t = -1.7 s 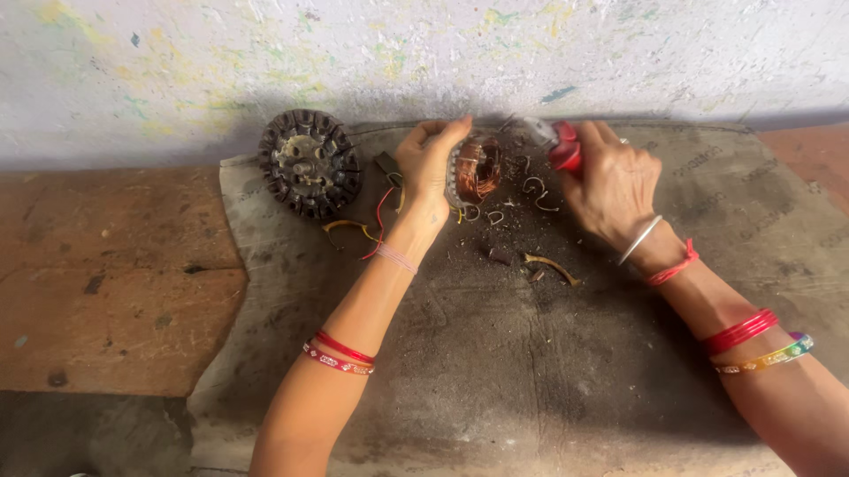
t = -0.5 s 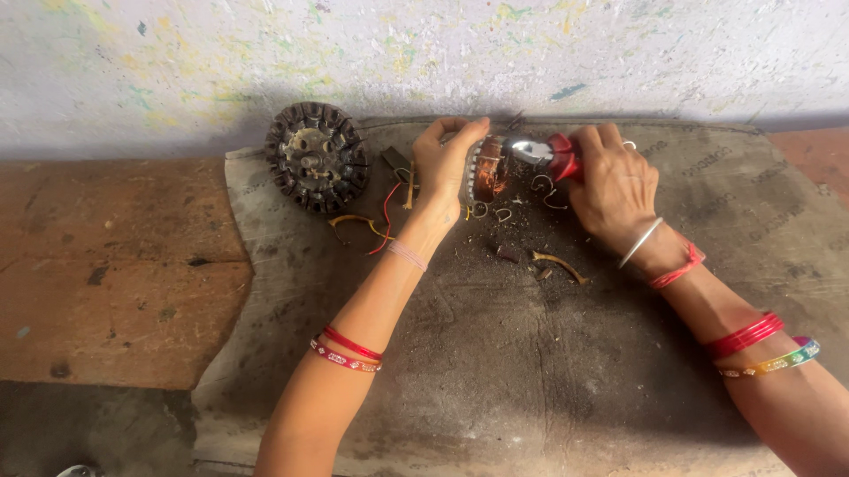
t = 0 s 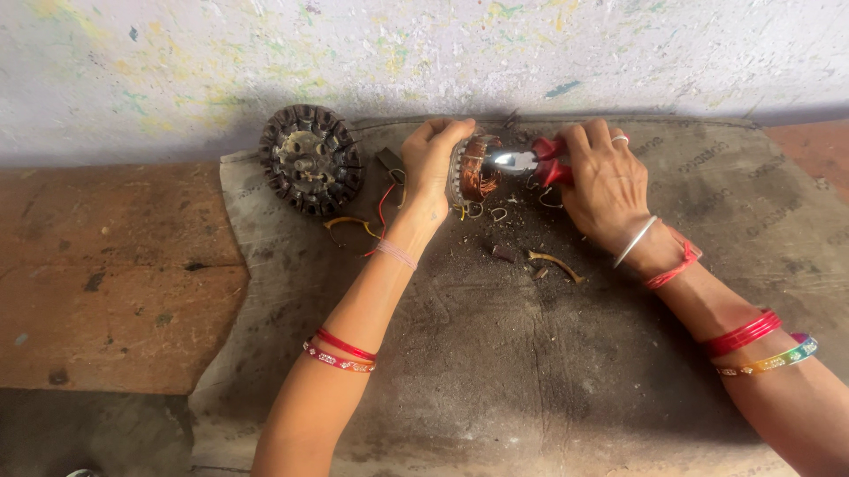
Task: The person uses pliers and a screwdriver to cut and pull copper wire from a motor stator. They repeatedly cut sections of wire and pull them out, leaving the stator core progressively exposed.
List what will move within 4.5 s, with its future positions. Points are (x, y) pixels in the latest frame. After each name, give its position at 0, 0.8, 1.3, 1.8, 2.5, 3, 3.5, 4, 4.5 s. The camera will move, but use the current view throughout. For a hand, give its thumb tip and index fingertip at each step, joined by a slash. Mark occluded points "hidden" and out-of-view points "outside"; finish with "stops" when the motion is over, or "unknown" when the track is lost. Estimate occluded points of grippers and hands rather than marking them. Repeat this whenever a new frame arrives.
copper-wound motor stator: (474, 168) (484, 179) (491, 183) (491, 183) (487, 185) (488, 188) (487, 186) (487, 188) (496, 189)
red-handled pliers: (541, 162) (556, 182) stops
left hand: (468, 126)/(463, 129) (495, 136)/(488, 135) (510, 144)/(497, 141) (514, 148)/(501, 143) (506, 149)/(500, 142) (509, 150)/(505, 144) (509, 146)/(501, 146) (511, 146)/(501, 146) (519, 146)/(512, 148)
right hand: (566, 177)/(566, 141) (514, 187)/(514, 172) (514, 192)/(510, 182) (524, 185)/(518, 186) (511, 181)/(508, 167) (516, 176)/(513, 164) (517, 194)/(512, 171) (519, 190)/(515, 170) (573, 128)/(574, 127)

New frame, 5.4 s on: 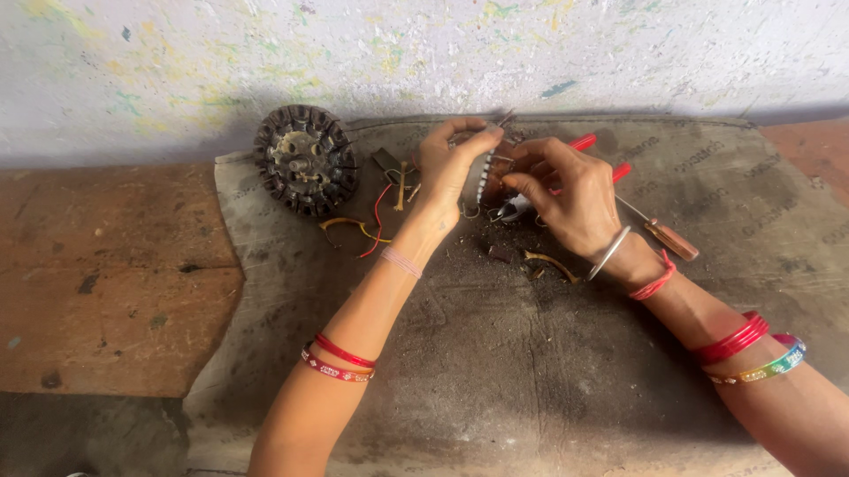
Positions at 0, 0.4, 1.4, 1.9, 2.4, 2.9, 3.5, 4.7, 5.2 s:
copper-wound motor stator: (487, 179) (490, 180) (492, 172) (495, 169) (492, 171) (493, 173) (497, 173) (462, 167) (468, 168)
red-handled pliers: (544, 191) (544, 191) (544, 191) (544, 191) (544, 191) (544, 191) (544, 191) (544, 197) (550, 167)
left hand: (496, 137)/(487, 129) (502, 138)/(495, 131) (498, 137)/(492, 130) (499, 133)/(490, 129) (501, 137)/(489, 131) (504, 139)/(492, 134) (513, 141)/(497, 133) (447, 121)/(449, 125) (454, 123)/(454, 129)
right hand: (513, 178)/(519, 152) (513, 176)/(523, 160) (519, 160)/(513, 167) (530, 165)/(515, 170) (526, 175)/(521, 188) (521, 177)/(516, 178) (529, 174)/(546, 183) (576, 184)/(543, 156) (580, 186)/(579, 149)

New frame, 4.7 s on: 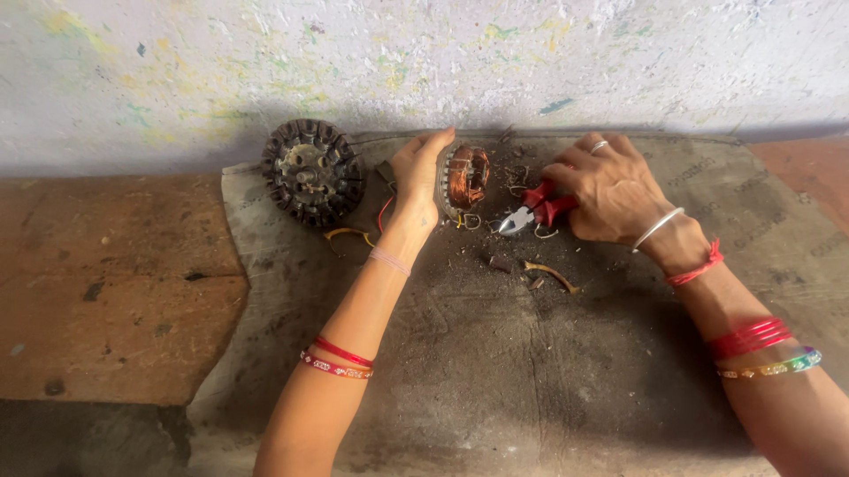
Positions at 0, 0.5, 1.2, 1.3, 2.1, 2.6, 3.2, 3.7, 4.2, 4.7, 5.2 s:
copper-wound motor stator: (463, 178) (468, 179) (471, 183) (471, 183) (472, 182) (469, 183) (466, 183) (464, 185) (477, 191) (487, 197) (484, 187)
red-handled pliers: (543, 207) (548, 178) (540, 161) (534, 169) (529, 174) (524, 174) (525, 178) (520, 187) (529, 192) (534, 187) (555, 162)
left hand: (448, 133)/(450, 137) (455, 135)/(455, 141) (468, 135)/(463, 142) (469, 135)/(463, 140) (467, 137)/(462, 144) (464, 136)/(461, 145) (461, 140)/(460, 145) (455, 134)/(458, 145) (470, 144)/(471, 146) (484, 143)/(490, 149) (480, 146)/(476, 146)
right hand: (574, 194)/(542, 167) (578, 196)/(576, 160) (557, 181)/(558, 131) (559, 189)/(550, 133) (560, 181)/(548, 147) (555, 177)/(550, 154) (541, 182)/(541, 162) (532, 203)/(531, 178) (532, 215)/(520, 189) (552, 180)/(550, 161) (564, 169)/(570, 143)

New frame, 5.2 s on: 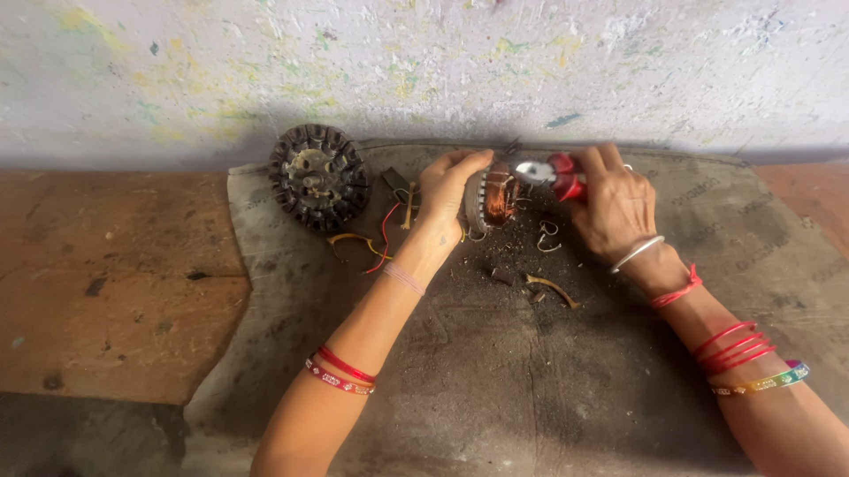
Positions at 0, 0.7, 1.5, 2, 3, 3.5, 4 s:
red-handled pliers: (562, 176) (555, 176) (546, 189) (553, 184) (556, 194) (553, 195) (560, 193)
left hand: (489, 157)/(484, 157) (488, 158)/(480, 155) (500, 156)/(494, 153) (493, 170)/(475, 149) (499, 175)/(492, 152) (493, 149)/(494, 146) (499, 149)/(495, 165)
right hand: (571, 183)/(578, 158) (573, 195)/(571, 144) (570, 200)/(568, 170) (559, 205)/(569, 167) (553, 220)/(565, 161) (544, 205)/(533, 167) (503, 194)/(516, 165)

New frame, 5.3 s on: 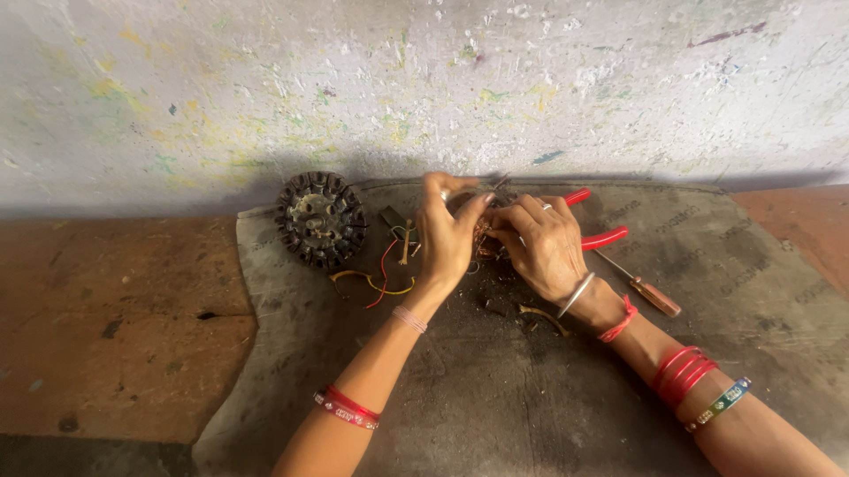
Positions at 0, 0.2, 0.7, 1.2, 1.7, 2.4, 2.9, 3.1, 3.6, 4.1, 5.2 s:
left hand: (482, 193)/(466, 186) (469, 184)/(472, 191) (475, 192)/(473, 188) (475, 197)/(477, 184) (475, 204)/(484, 188) (472, 198)/(479, 191) (479, 208)/(480, 201) (480, 207)/(479, 203) (483, 209)/(483, 207) (491, 205)/(493, 208) (472, 206)/(477, 199)
right hand: (495, 233)/(497, 218) (491, 233)/(497, 219) (506, 237)/(509, 224) (497, 229)/(504, 212) (486, 228)/(489, 219) (490, 230)/(494, 213) (497, 229)/(490, 219) (498, 227)/(488, 229) (499, 224)/(492, 232) (498, 228)/(496, 239) (581, 261)/(540, 211)

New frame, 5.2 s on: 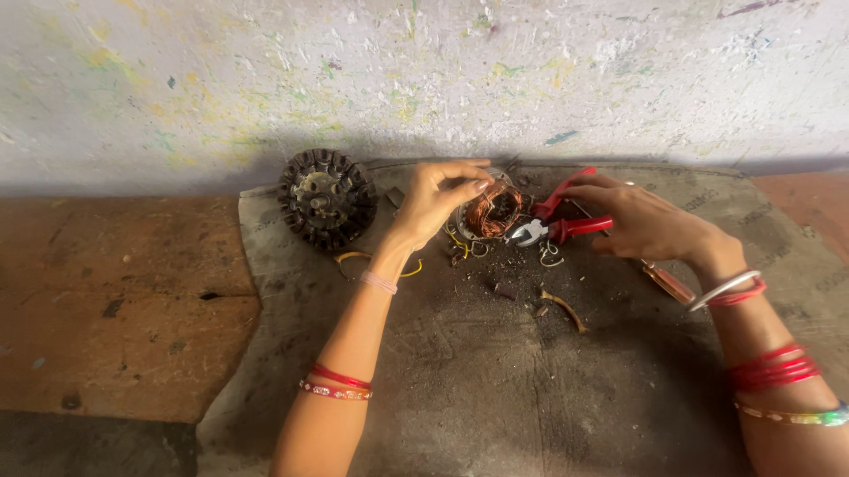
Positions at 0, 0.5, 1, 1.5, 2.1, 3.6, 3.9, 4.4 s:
copper-wound motor stator: (490, 209) (495, 207) (489, 206) (486, 205) (497, 203) (510, 201) stops
left hand: (481, 187)/(487, 180) (485, 174)/(480, 182) (481, 162)/(484, 166) (484, 219)/(495, 171) (485, 219)/(499, 172) (511, 223)/(528, 168) (505, 224)/(524, 159) (505, 224)/(531, 161)
right hand: (597, 245)/(554, 193) (608, 238)/(567, 185) (569, 235)/(558, 194) (601, 236)/(579, 192) (517, 223)/(520, 204) (536, 207)/(542, 185) (549, 208)/(529, 182) (545, 184)/(543, 183)

